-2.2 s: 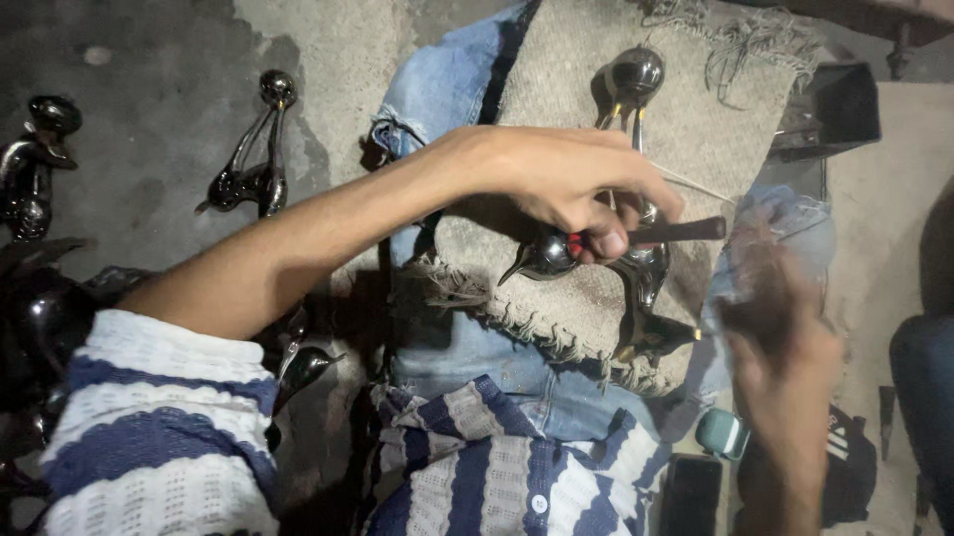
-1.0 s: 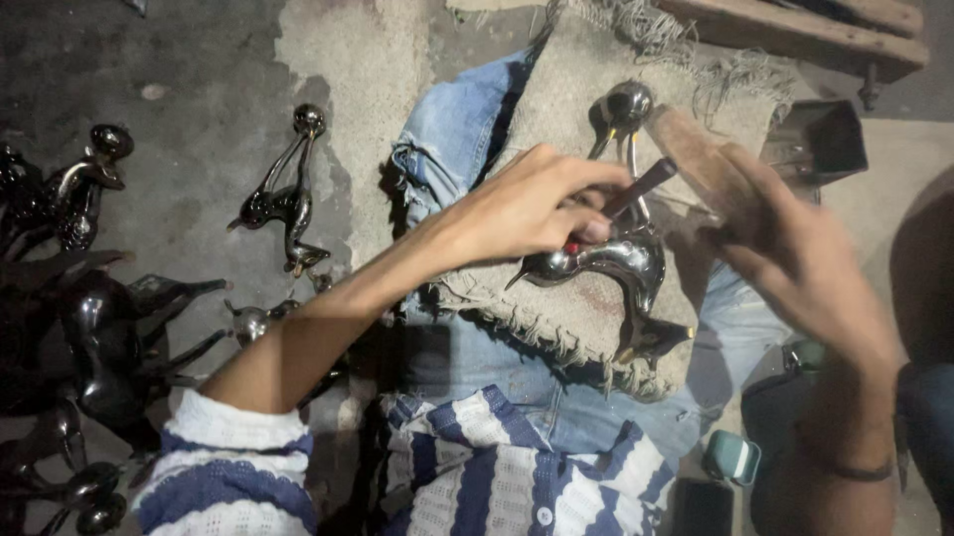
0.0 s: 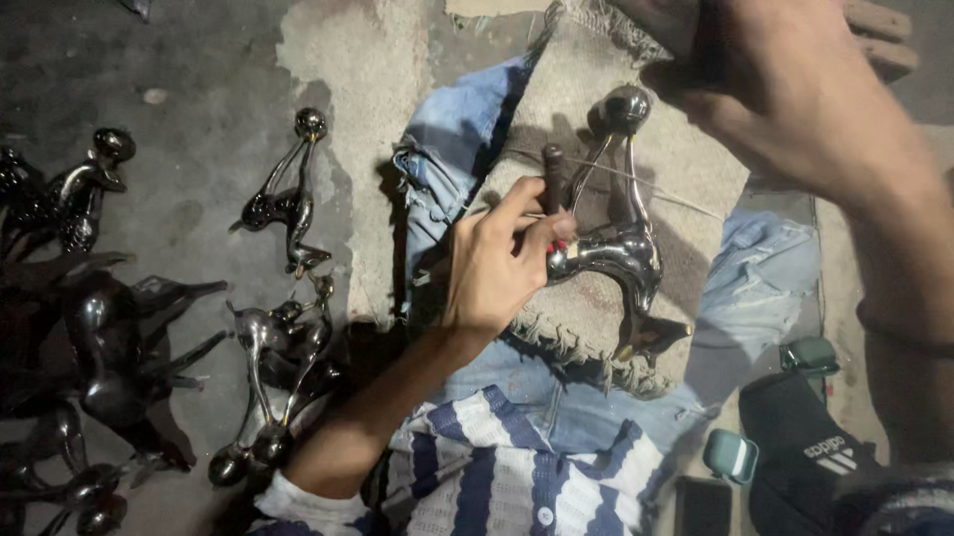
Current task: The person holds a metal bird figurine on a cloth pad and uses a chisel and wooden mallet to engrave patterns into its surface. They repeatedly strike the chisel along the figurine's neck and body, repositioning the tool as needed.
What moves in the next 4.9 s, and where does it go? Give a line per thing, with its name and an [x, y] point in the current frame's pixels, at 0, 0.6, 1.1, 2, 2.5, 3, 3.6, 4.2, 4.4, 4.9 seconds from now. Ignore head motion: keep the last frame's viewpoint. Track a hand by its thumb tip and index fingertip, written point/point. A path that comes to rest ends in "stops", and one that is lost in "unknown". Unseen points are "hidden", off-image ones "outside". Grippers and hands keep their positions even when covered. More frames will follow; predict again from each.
dark metal chisel with red band: [555, 194] [537, 199] [539, 207] [551, 174] [606, 187] [612, 193] [622, 201] [644, 225] [645, 230] [641, 252]
flat wooden mallet: [689, 30] [578, 93] [510, 78] [834, 249] [812, 178] [809, 101] [817, 160] [748, 251] [746, 268] [746, 297]
left hand: [555, 218]/[557, 193] [555, 218]/[535, 206] [542, 228]/[540, 211] [573, 197]/[566, 170] [599, 214]/[616, 174] [591, 216]/[615, 177] [592, 218]/[623, 177] [613, 253]/[652, 207] [612, 253]/[653, 216] [608, 249]/[660, 239]
right hand: [671, 97]/[665, 47] [612, 96]/[573, 35] [595, 114]/[502, 89] [721, 253]/[814, 209] [732, 247]/[771, 214] [745, 159]/[813, 72] [744, 239]/[801, 153] [750, 321]/[767, 239] [728, 331]/[749, 254] [727, 341]/[769, 285]

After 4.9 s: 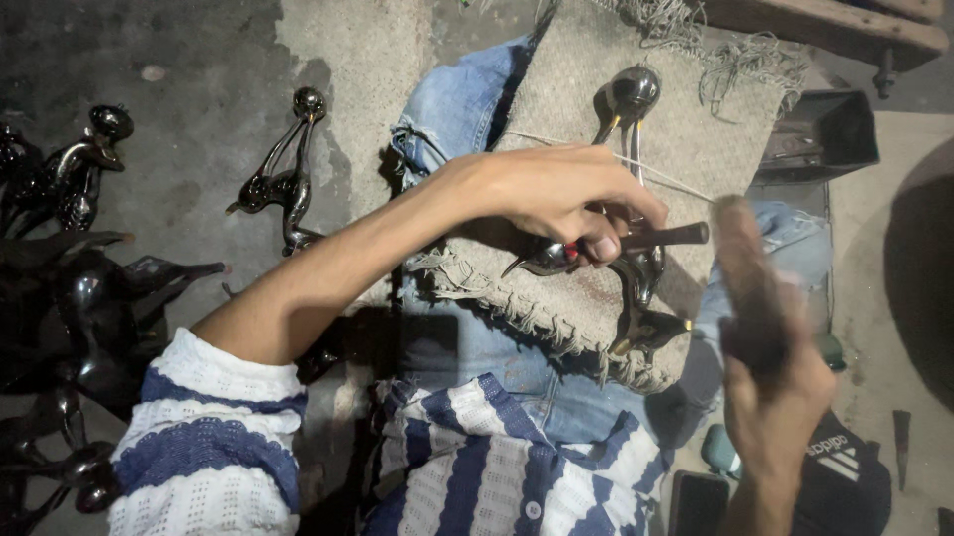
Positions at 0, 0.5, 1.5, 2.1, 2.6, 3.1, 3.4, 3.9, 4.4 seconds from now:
dark metal chisel with red band: [641, 241] [603, 158] [584, 169] [590, 164] [620, 173] [634, 179] [535, 181] [558, 201] [565, 206]
flat wooden mallet: [750, 290] [844, 268] [657, 86] [704, 90] [780, 107] [737, 177] [813, 162] [769, 102] [632, 142]
left hand: [606, 237]/[661, 227] [600, 193]/[611, 153] [590, 196]/[574, 161] [594, 193]/[595, 163] [591, 204]/[618, 155] [599, 212]/[621, 170] [559, 210]/[545, 176] [561, 215]/[560, 206] [560, 214]/[563, 200]
right hand: [728, 336]/[774, 278] [744, 311]/[796, 301] [709, 130]/[699, 55] [749, 140]/[712, 47] [758, 196]/[788, 78] [742, 262]/[774, 165] [741, 234]/[793, 197] [735, 196]/[806, 105] [733, 157]/[666, 110]

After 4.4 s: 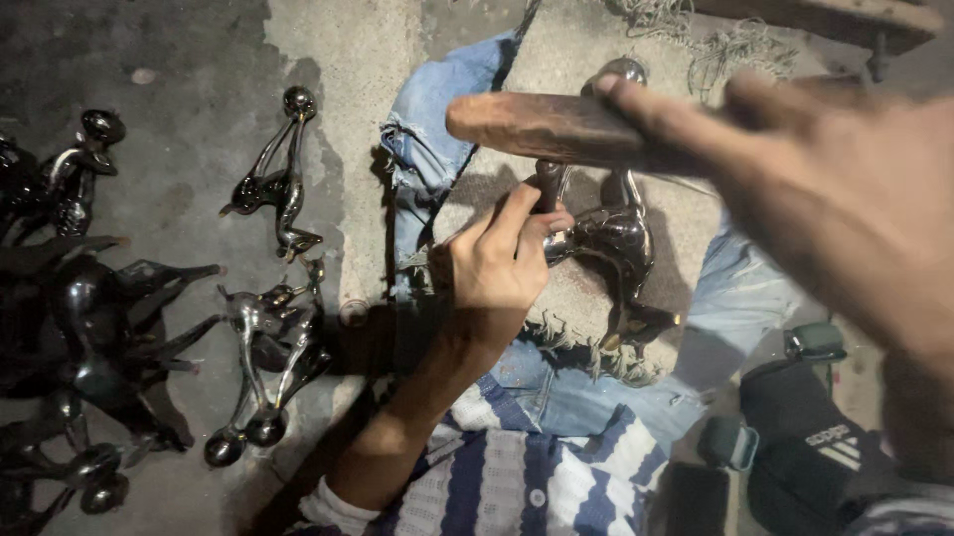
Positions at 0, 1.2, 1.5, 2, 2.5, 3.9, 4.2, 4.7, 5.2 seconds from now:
dark metal chisel with red band: [547, 201] [528, 280] [501, 194] [622, 174] [623, 181] [542, 185] [544, 203] [540, 188] [559, 192]
flat wooden mallet: [611, 134] [587, 233] [710, 184] [778, 164] [771, 158] [788, 81] [766, 48] [648, 139] [768, 75]
left hand: [543, 209]/[545, 195] [556, 248]/[516, 233] [532, 208]/[521, 196] [606, 205]/[641, 149] [609, 210]/[651, 151] [565, 201]/[537, 187] [563, 216]/[563, 211] [550, 208]/[551, 188] [559, 206]/[556, 176]
right hand: [713, 147]/[644, 101] [710, 206]/[632, 154] [756, 242]/[784, 155] [739, 241]/[790, 194] [746, 221]/[801, 127] [739, 172]/[788, 105] [726, 155]/[754, 63] [712, 195]/[695, 97] [734, 156]/[797, 49]

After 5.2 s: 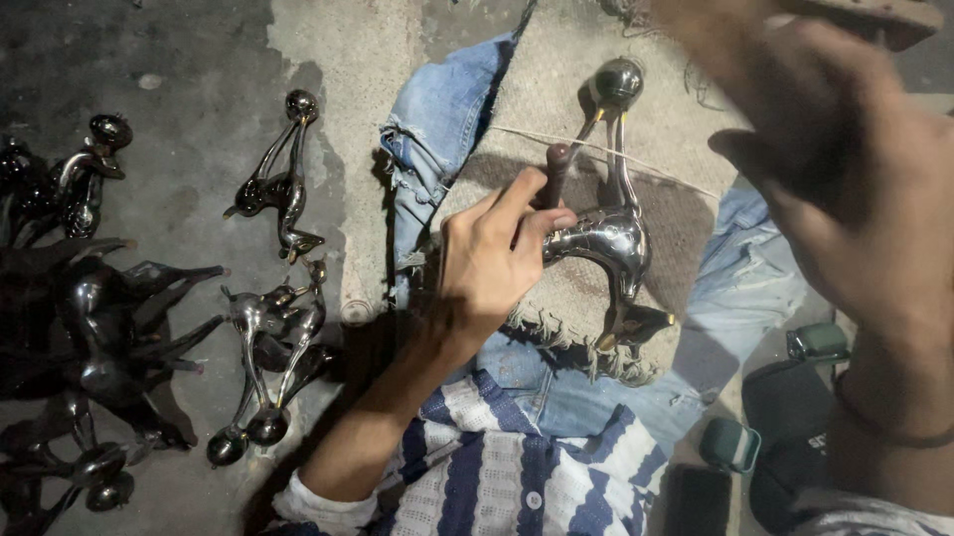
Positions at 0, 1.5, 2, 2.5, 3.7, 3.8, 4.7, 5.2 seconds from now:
dark metal chisel with red band: [552, 191] [598, 180] [617, 191] [569, 173] [574, 184] [573, 186] [553, 200] [547, 236]
flat wooden mallet: [753, 71] [720, 116] [759, 122] [780, 159] [797, 69] [788, 78] [648, 92] [671, 132]
left hand: [552, 204]/[548, 175] [573, 200]/[601, 161] [589, 208]/[629, 161] [557, 192]/[583, 159] [550, 199]/[578, 154] [551, 199]/[578, 155] [531, 221]/[544, 188] [546, 247]/[536, 239]
right hand: [722, 153]/[779, 45] [747, 185]/[754, 67] [733, 237]/[751, 127] [729, 239]/[791, 158] [722, 145]/[798, 31] [722, 161]/[766, 56] [716, 166]/[683, 100] [742, 168]/[743, 60]

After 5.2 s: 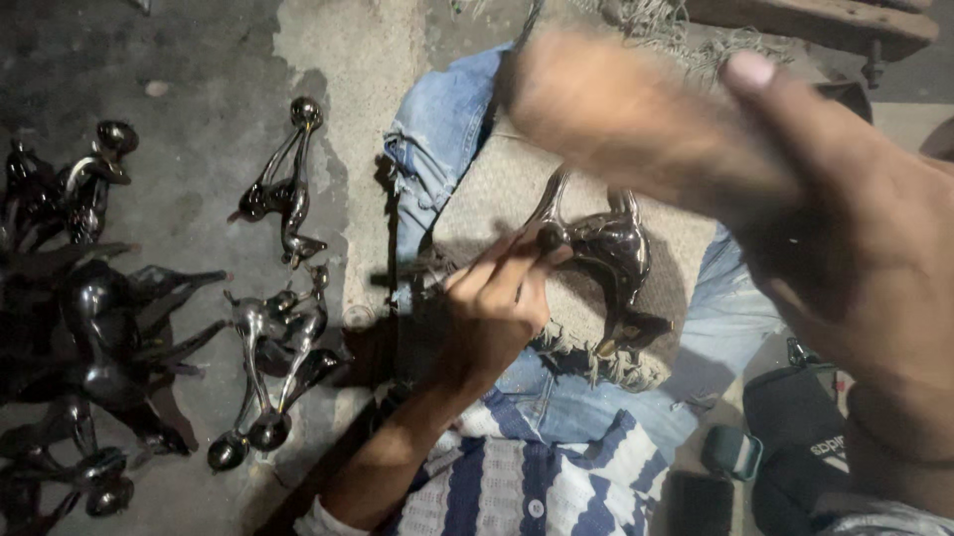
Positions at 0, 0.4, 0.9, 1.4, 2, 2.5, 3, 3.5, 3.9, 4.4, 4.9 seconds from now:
dark metal chisel with red band: [549, 243] [550, 269] [503, 209] [542, 179] [550, 183] [539, 134] [621, 179] [623, 184] [608, 161] [577, 153] [563, 158]
flat wooden mallet: [671, 141] [715, 246] [827, 208] [719, 105] [541, 95] [636, 91] [804, 153] [830, 107] [746, 83] [700, 72] [642, 98]
left hand: [547, 253]/[538, 245] [538, 268]/[541, 262] [531, 213]/[522, 197] [551, 194]/[543, 188] [555, 191]/[556, 184] [558, 145]/[557, 127] [596, 193]/[636, 147] [602, 201]/[651, 159] [586, 178]/[616, 131] [563, 176]/[582, 121] [557, 186]/[561, 147]
right hand: [740, 177]/[740, 72] [761, 286]/[719, 194] [748, 276]/[790, 224] [727, 146]/[764, 83] [671, 111]/[603, 55] [685, 135]/[688, 8] [728, 222]/[773, 189] [731, 195]/[785, 132] [719, 132]/[764, 28] [706, 126]/[694, 50] [698, 168]/[674, 77]

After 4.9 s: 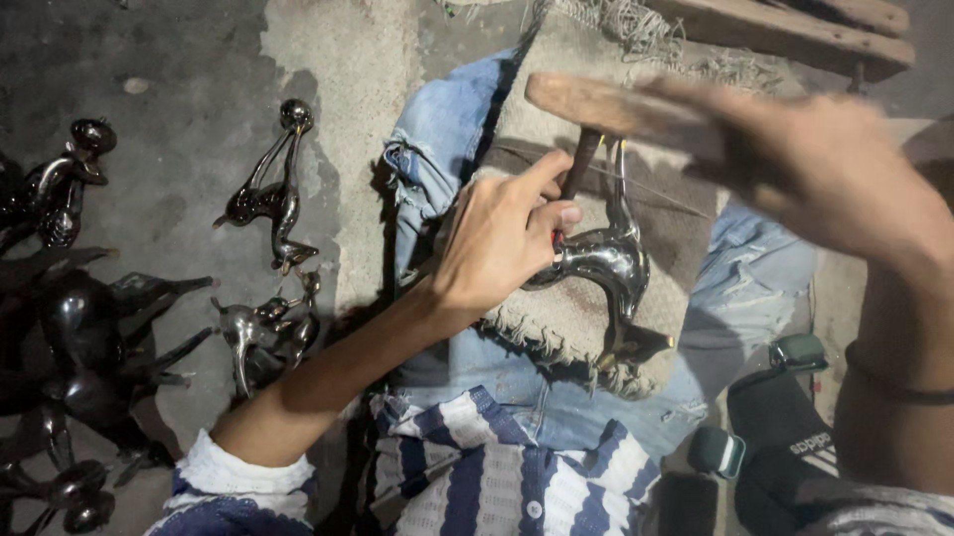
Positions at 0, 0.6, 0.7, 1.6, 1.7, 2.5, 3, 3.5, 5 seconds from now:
dark metal chisel with red band: [574, 179] [572, 186] [567, 187] [521, 324] [559, 364] [597, 278] [582, 280] [580, 279] [567, 323]
flat wooden mallet: [648, 119] [648, 125] [674, 105] hidden hidden hidden hidden hidden hidden
left hand: [568, 206]/[573, 168] [571, 212]/[572, 167] [564, 210]/[573, 167] [540, 338]/[540, 296] [553, 347]/[571, 322] [496, 313]/[491, 279] [484, 305]/[489, 286] [484, 304]/[489, 285] [472, 309]/[478, 291]
right hand: [702, 189]/[680, 99] [692, 198]/[671, 109] [703, 183]/[706, 69] [708, 361]/[727, 344] [572, 418]/[623, 369] [552, 269]/[567, 260] [535, 275]/[550, 254] [544, 302]/[542, 264] [541, 316]/[549, 311]

